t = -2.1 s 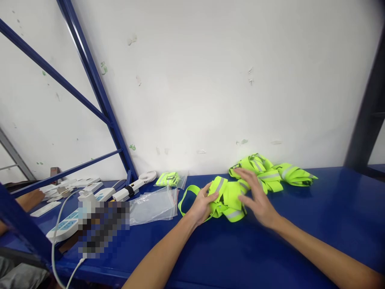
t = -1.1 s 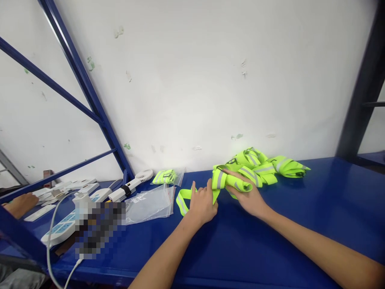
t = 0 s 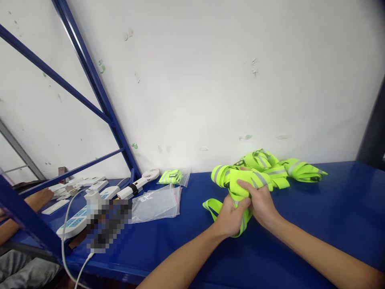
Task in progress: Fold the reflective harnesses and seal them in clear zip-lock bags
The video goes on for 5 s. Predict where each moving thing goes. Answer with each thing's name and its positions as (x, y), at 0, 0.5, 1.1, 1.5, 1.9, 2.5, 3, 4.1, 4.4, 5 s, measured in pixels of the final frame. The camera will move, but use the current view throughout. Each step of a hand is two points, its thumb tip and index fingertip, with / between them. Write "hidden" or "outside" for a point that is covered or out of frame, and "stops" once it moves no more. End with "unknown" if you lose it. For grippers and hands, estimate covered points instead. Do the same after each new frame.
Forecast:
neon yellow reflective harness: (238, 189) (237, 192) (230, 190) (226, 193) (229, 198) (231, 196) (239, 193) (222, 183) (224, 187) (224, 192)
left hand: (251, 200)/(252, 190) (235, 197)/(242, 197) (216, 193)/(218, 173) (219, 196)/(216, 179) (225, 199)/(220, 179) (224, 207)/(223, 182) (229, 202)/(230, 187) (220, 183)/(210, 168) (227, 187)/(223, 178) (224, 186)/(229, 180)
right hand: (238, 179)/(241, 168) (237, 206)/(240, 166) (241, 216)/(234, 169) (236, 214)/(231, 171) (232, 221)/(228, 177) (228, 208)/(229, 179) (244, 204)/(235, 174) (237, 188)/(234, 168) (235, 188)/(231, 175) (243, 192)/(226, 180)

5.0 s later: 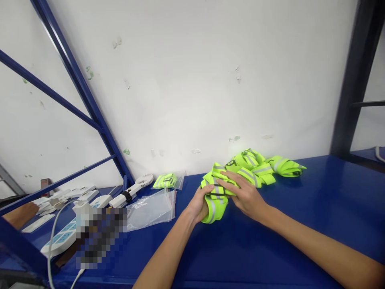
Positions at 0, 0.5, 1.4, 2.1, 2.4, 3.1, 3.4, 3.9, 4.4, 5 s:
neon yellow reflective harness: (217, 191) (222, 191) (223, 179) (216, 186) (206, 192) (210, 208) (211, 217) (211, 205) (211, 201) (226, 184)
clear zip-lock bag: (151, 210) (151, 210) (151, 210) (151, 210) (151, 210) (151, 210) (151, 210) (159, 208) (167, 195) (198, 197)
left hand: (215, 186)/(220, 180) (218, 198)/(215, 180) (229, 199)/(226, 193) (212, 196)/(214, 185) (197, 188)/(201, 183) (204, 201)/(213, 194) (203, 209)/(214, 193) (174, 210)/(167, 186) (183, 204)/(169, 174) (222, 214)/(213, 185)
right hand: (234, 190)/(217, 180) (233, 180)/(221, 174) (235, 179)/(230, 164) (224, 187)/(213, 175) (214, 195)/(202, 186) (228, 207)/(205, 204) (229, 213)/(203, 212) (230, 208)/(205, 208) (215, 214)/(209, 208) (229, 176)/(226, 175)

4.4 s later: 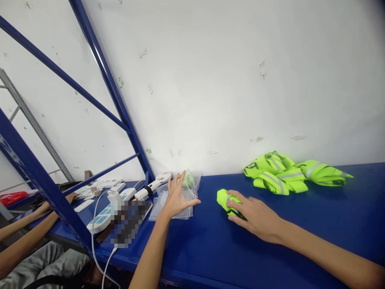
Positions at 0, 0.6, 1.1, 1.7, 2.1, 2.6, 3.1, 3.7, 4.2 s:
neon yellow reflective harness: (229, 202) (246, 187) (247, 192) (247, 192) (246, 194) (246, 198) (244, 196) (242, 197) (239, 201)
clear zip-lock bag: (185, 193) (216, 198) (209, 193) (213, 193) (213, 194) (213, 196) (211, 199) (212, 200) (209, 195)
left hand: (201, 203)/(187, 173) (242, 217)/(232, 186) (241, 207)/(231, 182) (243, 211)/(233, 180) (245, 212)/(236, 181) (247, 219)/(237, 181) (253, 217)/(236, 182) (253, 219)/(238, 182) (244, 215)/(238, 185)
right hand: (234, 216)/(228, 210) (250, 179)/(247, 177) (250, 181)/(248, 182) (250, 180)/(250, 185) (247, 182)/(248, 186) (244, 184)/(246, 186) (241, 185)/(241, 185) (241, 186)/(245, 191) (243, 196)/(243, 192)

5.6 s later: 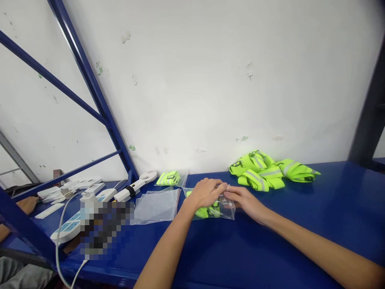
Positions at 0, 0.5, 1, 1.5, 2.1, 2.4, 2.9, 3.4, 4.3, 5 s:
clear zip-lock bag: (211, 206) (212, 202) (208, 198) (208, 202) (210, 200) (211, 200) (211, 202) stops
left hand: (225, 183)/(224, 190) (223, 180)/(219, 189) (219, 178)/(218, 180) (219, 178)/(220, 182) (217, 177)/(220, 182) (217, 176)/(220, 182) (219, 177)/(222, 182) (222, 187)/(224, 189) (222, 184)/(223, 188) (222, 182)/(222, 187)
right hand: (224, 192)/(217, 191) (225, 189)/(229, 196) (223, 192)/(228, 195) (223, 192)/(222, 188) (222, 192)/(222, 197) (223, 193)/(223, 197) (222, 193)/(225, 197) (224, 192)/(225, 197) (224, 189)/(222, 193) (222, 188)/(223, 193)

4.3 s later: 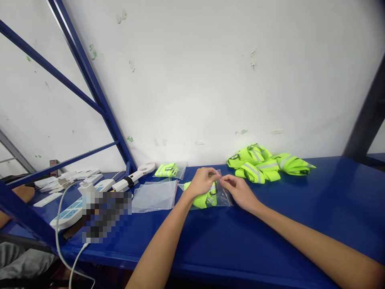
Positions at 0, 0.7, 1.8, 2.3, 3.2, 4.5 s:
clear zip-lock bag: (209, 195) (209, 195) (204, 188) stops
left hand: (220, 176)/(221, 180) (220, 174)/(220, 179) (206, 165)/(207, 172) stops
right hand: (221, 181)/(219, 185) (219, 179)/(220, 185) (223, 187)/(227, 196) (223, 189)/(228, 197) (221, 185)/(224, 193) (217, 180)/(225, 190)

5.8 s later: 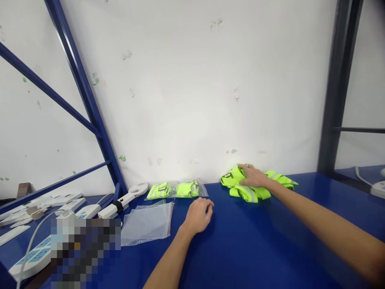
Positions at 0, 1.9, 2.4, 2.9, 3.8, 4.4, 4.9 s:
neon yellow reflective harness: (237, 175) (217, 204) (224, 216) (219, 224) (222, 239) (220, 241) (217, 241)
left hand: (210, 205)/(215, 206) (209, 202)/(205, 183) (216, 204)/(210, 190) (199, 189)/(199, 204) (212, 195)/(214, 189) (208, 197)/(201, 188) (208, 194)/(205, 190)
right hand: (241, 180)/(239, 165) (227, 186)/(224, 191) (228, 187)/(222, 190) (222, 194)/(220, 182) unknown

